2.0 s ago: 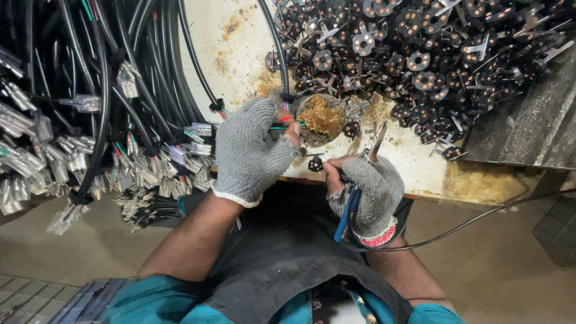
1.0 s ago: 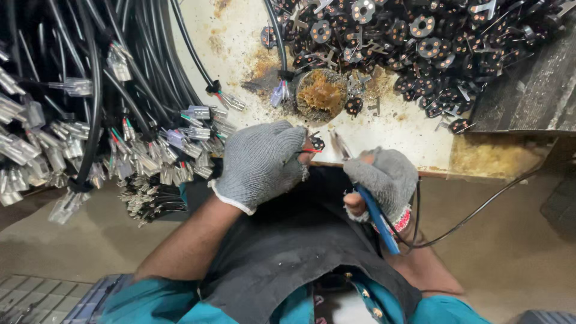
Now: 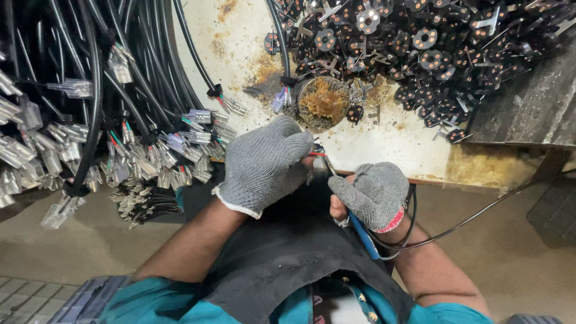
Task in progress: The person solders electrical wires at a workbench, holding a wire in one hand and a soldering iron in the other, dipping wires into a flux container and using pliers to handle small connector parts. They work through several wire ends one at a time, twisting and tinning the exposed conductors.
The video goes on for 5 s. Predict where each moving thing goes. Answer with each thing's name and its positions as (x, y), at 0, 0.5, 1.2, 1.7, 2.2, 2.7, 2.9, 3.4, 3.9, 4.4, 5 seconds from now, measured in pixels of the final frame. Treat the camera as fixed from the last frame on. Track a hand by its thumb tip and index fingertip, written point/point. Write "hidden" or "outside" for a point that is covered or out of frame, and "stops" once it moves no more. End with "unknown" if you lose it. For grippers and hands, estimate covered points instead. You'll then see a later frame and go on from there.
blue-handled soldering iron: (353, 214) (359, 206) (352, 216) (370, 176) (364, 165) (373, 166) (387, 168) (372, 173) (370, 172) (369, 175) (369, 177)
black cable with red and green wires: (311, 155) (311, 153) (312, 153) (312, 155) (313, 156) (311, 163) (311, 162) (317, 169) (315, 172) (315, 171) (313, 176)
left hand: (308, 161)/(304, 150) (310, 159)/(306, 146) (314, 162)/(306, 146) (309, 165)/(305, 149) (309, 166)/(304, 151) (306, 172)/(305, 157) (303, 168)/(301, 166) (308, 171)/(302, 172) (310, 181)/(306, 170) (311, 177)/(308, 169) (309, 184)/(306, 174)
right hand: (332, 199)/(335, 194) (341, 196)/(340, 181) (331, 183)/(337, 199) (343, 158)/(344, 165) (331, 160)/(342, 148) (326, 156)/(330, 160) (341, 162)/(341, 156) (319, 177)/(331, 170) (324, 175)/(360, 155) (324, 177)/(358, 155) (325, 182)/(367, 159)

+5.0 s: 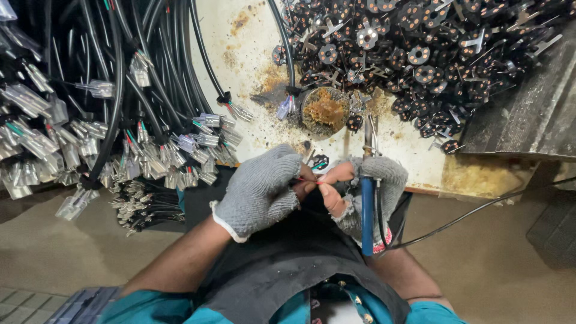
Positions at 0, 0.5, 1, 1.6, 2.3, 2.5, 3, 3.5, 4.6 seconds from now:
blue-handled soldering iron: (367, 184) (380, 187) (375, 182) (371, 201) (343, 191) (360, 187) (350, 186) (348, 187) (344, 224)
black cable with red and green wires: (313, 182) (274, 123) (284, 121) (302, 179) (308, 176) (305, 166) (303, 162) stops
round black connector with copper contacts: (320, 162) (280, 94) (297, 96) (318, 171) (315, 173) (316, 159) stops
left hand: (309, 190)/(306, 180) (283, 131)/(270, 128) (297, 127)/(286, 122) (306, 191)/(295, 189) (302, 199)/(300, 178) (302, 184)/(301, 165) (306, 174)/(299, 159) (308, 167)/(301, 161) (311, 168)/(301, 159)
right hand: (325, 189)/(365, 167) (346, 166)/(364, 166) (334, 157)/(341, 155) (316, 183)/(333, 169) (320, 173)/(324, 168) (330, 165)/(330, 152) (320, 171)/(322, 158) (320, 169)/(323, 155) (325, 204)/(337, 221)

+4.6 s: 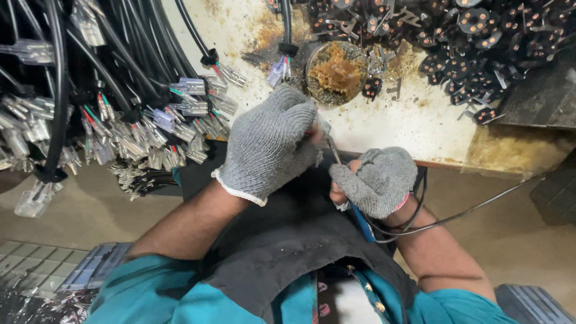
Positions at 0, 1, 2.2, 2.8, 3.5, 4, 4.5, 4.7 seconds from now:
blue-handled soldering iron: (351, 196) (349, 193) (420, 115) (366, 156) (383, 155) (372, 150) (374, 151) (412, 161)
black cable with red and green wires: (312, 131) (314, 131) (316, 129) (315, 129) (281, 166) hidden hidden hidden
black cable with red and green wires: (287, 22) (287, 22) (287, 22) (287, 22) (287, 22) (287, 22) (251, 185) (237, 247)
round black connector with copper contacts: (322, 126) (324, 126) (324, 128) (324, 127) (323, 138) hidden hidden hidden
round black connector with copper contacts: (372, 87) (372, 87) (372, 91) (360, 111) (354, 116) (347, 119) stops
left hand: (317, 140)/(306, 130) (320, 136)/(311, 124) (318, 136)/(308, 129) (317, 131)/(311, 124) (263, 184)/(264, 165) unknown
right hand: (331, 175)/(344, 193) (330, 171)/(340, 189) (382, 104)/(421, 98) (350, 123)/(354, 119) (366, 130)/(361, 110) (346, 127)/(354, 121) (342, 127)/(355, 110) (353, 155)/(367, 125)

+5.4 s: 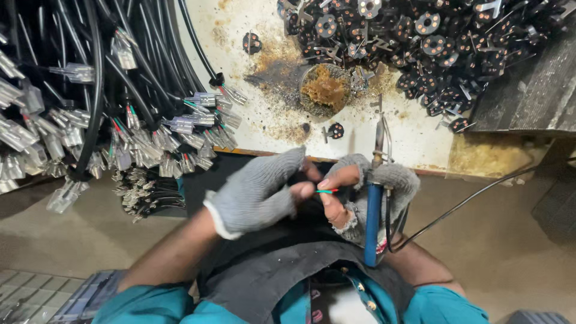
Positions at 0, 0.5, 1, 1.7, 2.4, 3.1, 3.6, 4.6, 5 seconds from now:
blue-handled soldering iron: (375, 189) (392, 220) (386, 187) (388, 181) (360, 163) (373, 180) (374, 195) (355, 201) (364, 202)
black cable with red and green wires: (317, 191) (316, 186) (311, 176) (314, 184) (285, 95) (308, 142) (313, 139) stops
round black connector with copper contacts: (336, 131) (336, 131) (336, 131) (336, 131) (334, 132) (323, 139) stops
left hand: (310, 198)/(315, 174) (317, 194)/(327, 183) (314, 183)/(309, 176) (316, 191)/(310, 180) (297, 111)/(281, 103) (314, 145)/(304, 141) (317, 143)/(304, 140) (320, 146)/(306, 141) (320, 147)/(308, 140)
right hand: (327, 196)/(331, 188) (337, 205)/(339, 193) (326, 189)/(336, 177) (335, 182)/(341, 178) (333, 146)/(338, 133) (344, 188)/(364, 159) (350, 178)/(355, 167) (336, 179)/(339, 185) (341, 182)/(342, 181)

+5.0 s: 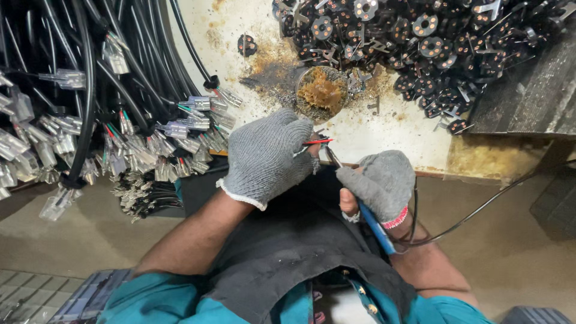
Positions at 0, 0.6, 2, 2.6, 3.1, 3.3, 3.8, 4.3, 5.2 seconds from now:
blue-handled soldering iron: (362, 203) (357, 203) (398, 173) (374, 166) (374, 181) (373, 188) (390, 165) (385, 164) (345, 172)
black cable with red and green wires: (313, 142) (314, 143) (303, 143) (317, 165) (312, 168) (311, 176) (277, 102) (274, 98) (301, 159)
round black connector with copper contacts: (321, 140) (321, 140) (317, 130) (321, 145) (315, 136) (311, 140) (286, 70) (283, 66) (314, 154)
left hand: (318, 149)/(305, 142) (318, 148)/(305, 141) (317, 157)/(308, 139) (308, 174)/(308, 167) (310, 181)/(310, 167) (311, 182)/(307, 174) (293, 107)/(280, 104) (291, 107)/(280, 101) (301, 172)/(297, 156)
right hand: (339, 184)/(340, 182) (339, 189)/(337, 179) (356, 175)/(354, 160) (326, 165)/(357, 145) (330, 173)/(344, 165) (324, 174)/(330, 171) (346, 146)/(354, 147) (341, 146)/(361, 144) (319, 157)/(320, 148)

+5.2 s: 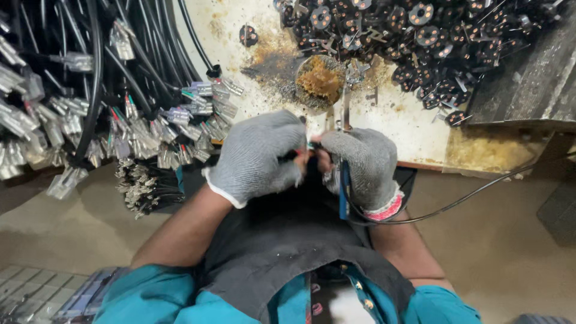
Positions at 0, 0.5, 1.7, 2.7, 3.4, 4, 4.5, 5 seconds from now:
blue-handled soldering iron: (345, 164) (346, 161) (350, 191) (350, 197) (357, 192) (443, 125) (396, 151) (379, 154)
black cable with red and green wires: (301, 151) (296, 139) (303, 137) (305, 138) (306, 135) stops
round black connector with copper contacts: (313, 146) (312, 133) (314, 130) stops
left hand: (301, 164)/(297, 147) (304, 146)/(297, 133) (311, 137)/(302, 133) (313, 137)/(303, 131) (311, 136)/(304, 129) (309, 134)/(304, 127) stops
right hand: (319, 150)/(319, 140) (318, 144)/(321, 132) (330, 171)/(335, 170) (328, 177)/(332, 177) (335, 175)/(337, 165) (406, 100)/(437, 100) (378, 125)/(396, 125) (348, 138)/(349, 132)

